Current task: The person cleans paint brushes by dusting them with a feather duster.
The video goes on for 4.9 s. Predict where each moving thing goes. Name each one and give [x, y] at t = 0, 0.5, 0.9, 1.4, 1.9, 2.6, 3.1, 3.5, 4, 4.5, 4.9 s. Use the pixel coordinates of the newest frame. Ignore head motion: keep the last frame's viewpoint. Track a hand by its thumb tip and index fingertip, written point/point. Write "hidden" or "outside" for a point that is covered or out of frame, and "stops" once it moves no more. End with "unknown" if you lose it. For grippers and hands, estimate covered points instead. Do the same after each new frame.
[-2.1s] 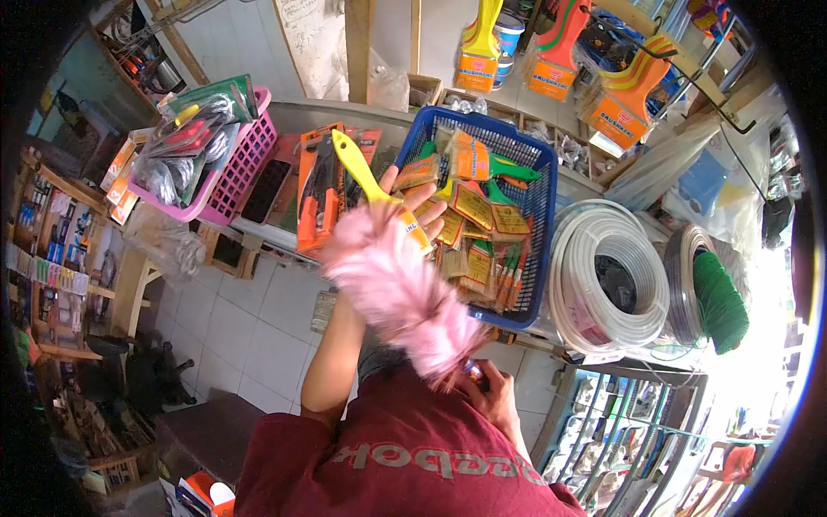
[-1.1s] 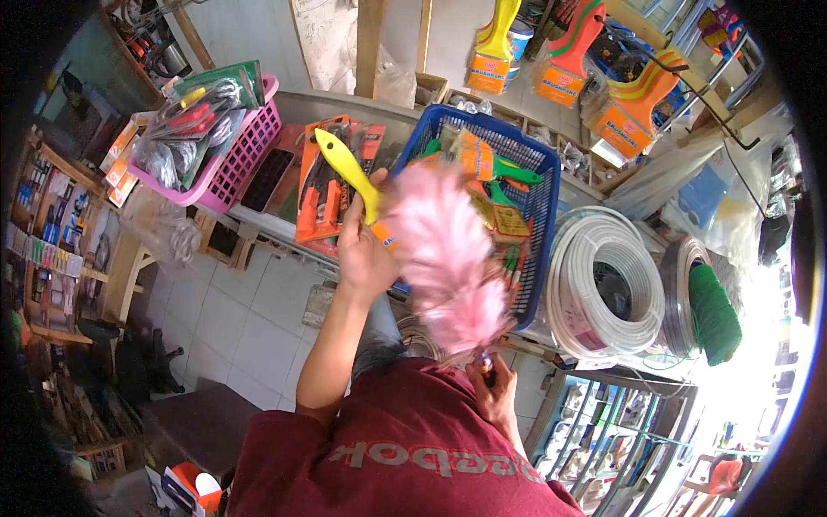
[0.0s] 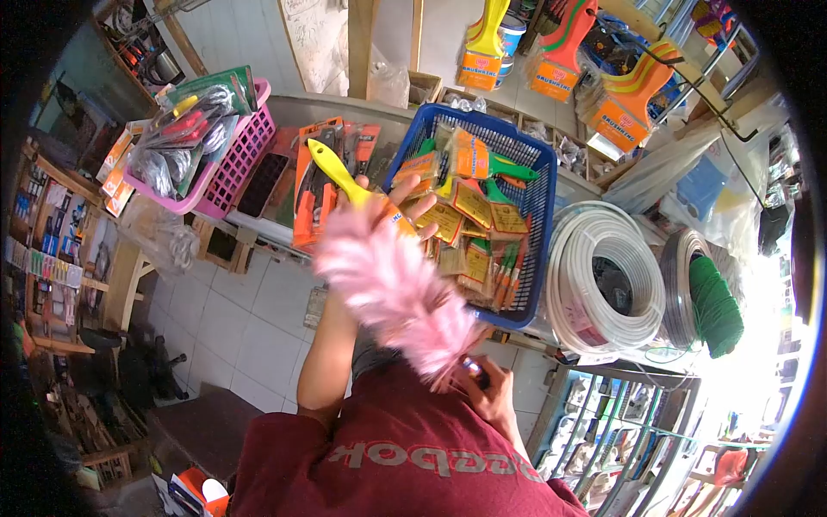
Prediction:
yellow-handled paint brush: [360, 196] [362, 207] [346, 217] [357, 232] [361, 226] [354, 222] [335, 224] [351, 216] [354, 213] [366, 225] [325, 267]
pink feather duster: [398, 291] [514, 248] [500, 248] [445, 252] [478, 236] [518, 236] [418, 278] [489, 253] [419, 286] [497, 257] [415, 261]
left hand: [348, 191]/[385, 174] [337, 184]/[378, 185] [341, 216]/[352, 199] [366, 243]/[357, 233] [356, 229]/[343, 220] [353, 225]/[320, 166] [347, 211]/[361, 169] [343, 209]/[357, 162] [353, 214]/[366, 159] [379, 234]/[381, 168] [365, 260]/[390, 212]
right hand: [463, 374]/[467, 363] [480, 363]/[483, 363] [479, 363]/[482, 364] [465, 365]/[470, 356] [470, 357]/[477, 348] [477, 357]/[479, 353] [470, 367]/[477, 362] [481, 361]/[486, 355] [474, 372]/[482, 362] [480, 367]/[486, 355] [464, 359]/[474, 354]

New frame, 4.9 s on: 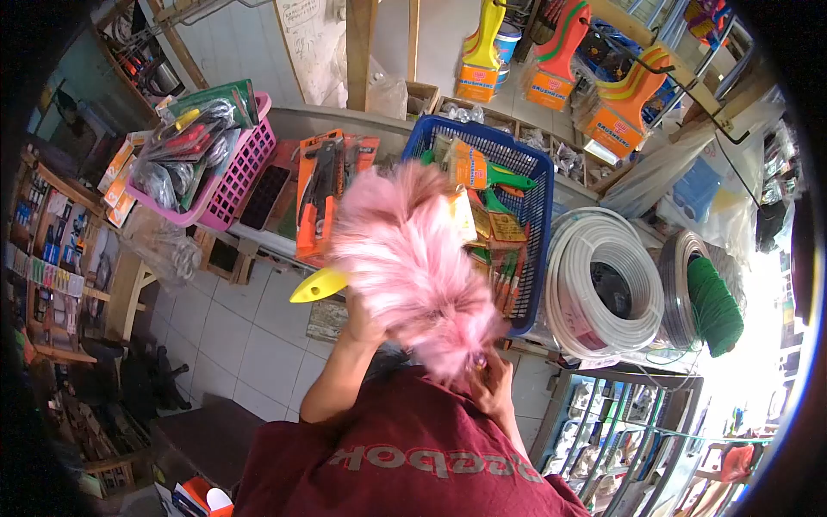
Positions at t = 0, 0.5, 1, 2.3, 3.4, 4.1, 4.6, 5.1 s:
yellow-handled paint brush: [329, 279] [394, 248] [376, 238] [393, 251] [362, 265] [393, 251] stops
pink feather duster: [416, 271] [500, 226] [444, 256] [499, 246] [426, 266] [460, 249] [486, 257] [463, 242]
left hand: [368, 272]/[391, 225] [392, 248]/[402, 190] [372, 255]/[386, 203] [404, 264]/[387, 254] [390, 256]/[371, 252] [402, 257]/[388, 253] [402, 259]/[385, 252] [398, 259]/[378, 244]
right hand: [467, 366]/[476, 361] [488, 350]/[495, 339] [474, 367]/[481, 353] [487, 360]/[493, 363] [477, 367]/[485, 362] [483, 366]/[489, 360] [486, 373]/[491, 367] [479, 360]/[485, 354]

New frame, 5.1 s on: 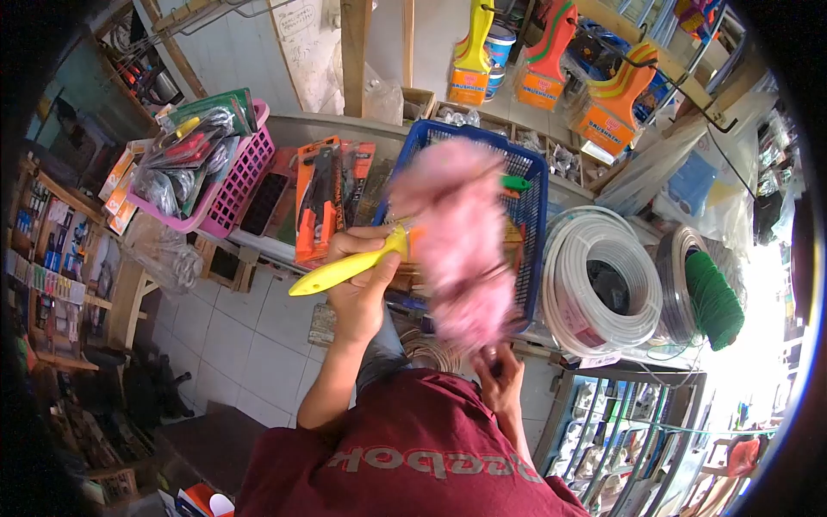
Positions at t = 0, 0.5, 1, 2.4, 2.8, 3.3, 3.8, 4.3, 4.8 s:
yellow-handled paint brush: [388, 248] [385, 246] [365, 238] [248, 238] [244, 280] [231, 311] [192, 324] [212, 355] [244, 321]
pink feather duster: [459, 243] [499, 244] [443, 246] [427, 206] [393, 265] [400, 284] [315, 298] [343, 299] [389, 287]
left hand: [393, 259]/[373, 244] [387, 250]/[369, 241] [362, 243]/[353, 229] [210, 263]/[227, 242] [206, 265]/[211, 247] [192, 311]/[207, 317] [195, 323]/[210, 325] [219, 370]/[227, 360] [208, 343]/[231, 342]
right hand: [477, 359]/[484, 354] [481, 360]/[488, 356] [469, 359]/[477, 355] [405, 337]/[411, 331] [378, 379]/[386, 372] [373, 395]/[383, 397] [347, 395]/[356, 389] [364, 406]/[372, 398] [375, 401]/[385, 397]

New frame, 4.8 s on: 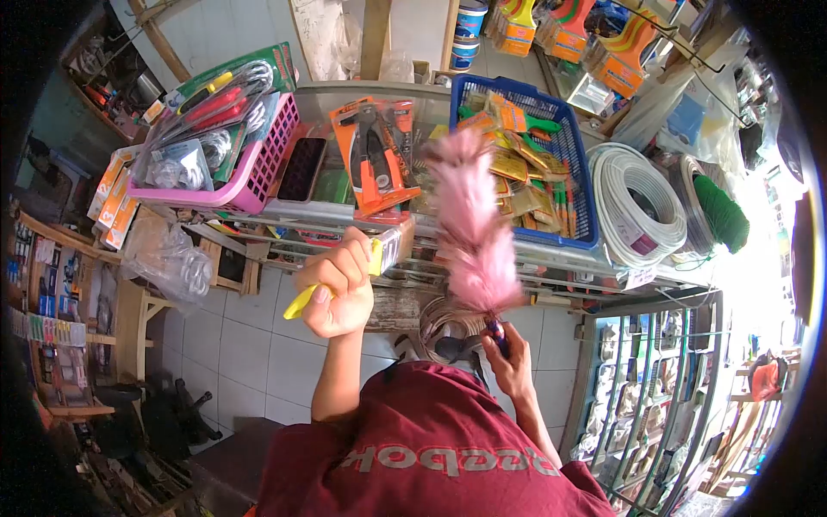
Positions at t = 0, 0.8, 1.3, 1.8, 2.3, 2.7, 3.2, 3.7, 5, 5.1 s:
yellow-handled paint brush: [368, 258] [337, 247] [336, 253] [360, 239] [326, 249] [364, 213] [396, 221] [387, 228] [416, 372] [413, 359]
pink feather duster: [473, 222] [436, 235] [421, 245] [494, 215] [416, 247] [472, 230] [514, 239] [498, 244] [444, 317] [483, 338]
left hand: [322, 298]/[341, 297] [267, 292]/[308, 291] [260, 286]/[300, 290] [277, 260]/[317, 274] [281, 239]/[326, 248] [286, 230]/[326, 234] [310, 217]/[353, 213] [326, 235]/[339, 240] [433, 393]/[437, 372] [430, 392]/[433, 362]
right hand: [481, 343]/[486, 338] [462, 343]/[467, 337] [458, 347]/[464, 341] [481, 336]/[488, 334] [469, 339]/[478, 335] [479, 330]/[486, 326] [487, 328]/[495, 320] [493, 336]/[497, 331] [491, 359]/[495, 345] [493, 358]/[499, 353]

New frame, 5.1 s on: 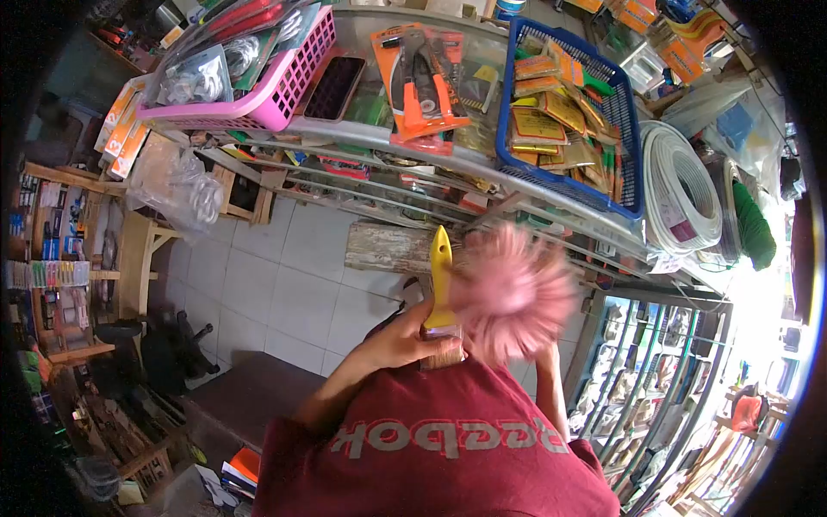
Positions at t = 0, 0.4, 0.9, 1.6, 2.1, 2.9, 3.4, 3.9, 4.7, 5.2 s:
yellow-handled paint brush: [442, 305] [435, 283] [454, 200] [536, 146] [510, 152] [538, 137] [523, 135] [566, 112] [522, 118] [511, 117]
pink feather duster: [509, 292] [464, 269] [559, 226] [491, 217] [606, 217] [500, 241] [591, 172] [504, 204] [586, 170] [536, 173]
left hand: [457, 345]/[463, 312] [441, 309]/[446, 288] [455, 235]/[447, 213] [495, 197]/[498, 160] [500, 178]/[498, 146] [505, 171]/[508, 133] [512, 160]/[513, 128] [489, 142]/[516, 107] [495, 146]/[520, 135] [484, 145]/[507, 136]
right hand: [517, 315]/[523, 311] [527, 300]/[531, 306] [548, 280]/[549, 282] [558, 268]/[557, 265] [554, 276]/[551, 264] [557, 277]/[553, 269] [576, 256]/[572, 240] [554, 266]/[545, 267] [558, 268]/[551, 261] [557, 262]/[551, 261]

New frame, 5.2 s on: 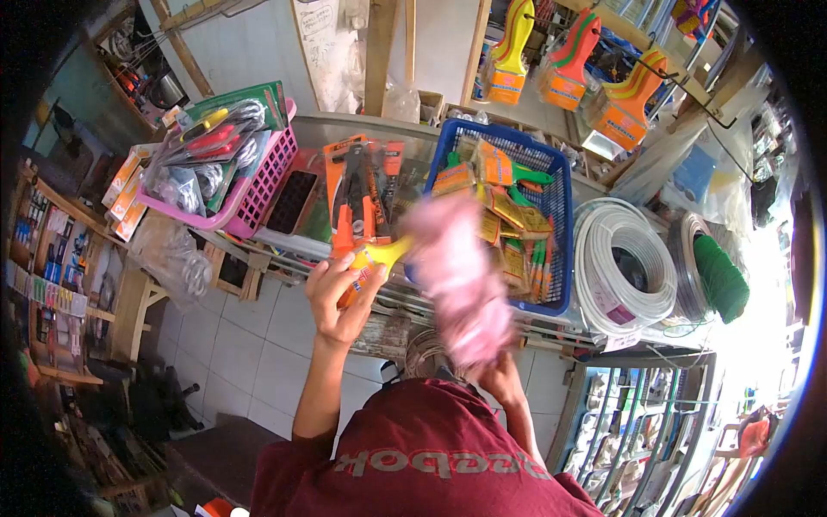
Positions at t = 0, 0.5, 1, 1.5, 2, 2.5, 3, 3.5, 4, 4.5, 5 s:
yellow-handled paint brush: [392, 253] [394, 237] [439, 261] [453, 154] [475, 36] [480, 53] [523, 94] [575, 91] [542, 101] [534, 59] [528, 62]
pink feather duster: [461, 278] [543, 276] [481, 287] [550, 274] [449, 334] [479, 349] [487, 347] [492, 345] [496, 345] [503, 345] [506, 350]
left hand: [372, 278]/[380, 275] [391, 271]/[381, 243] [433, 277]/[433, 252] [442, 180]/[426, 163] [490, 69]/[455, 32] [503, 87]/[494, 56] [552, 150]/[565, 140] [616, 171]/[619, 123] [542, 168]/[588, 133] [550, 90]/[563, 64] [515, 140]/[523, 131]
right hand: [481, 359]/[476, 358] [494, 362]/[489, 359] [496, 371]/[491, 360] [534, 350]/[536, 334] [491, 362]/[490, 358] [495, 369]/[492, 366] [497, 362]/[493, 358] [492, 352]/[488, 345] [488, 342]/[485, 333] stops

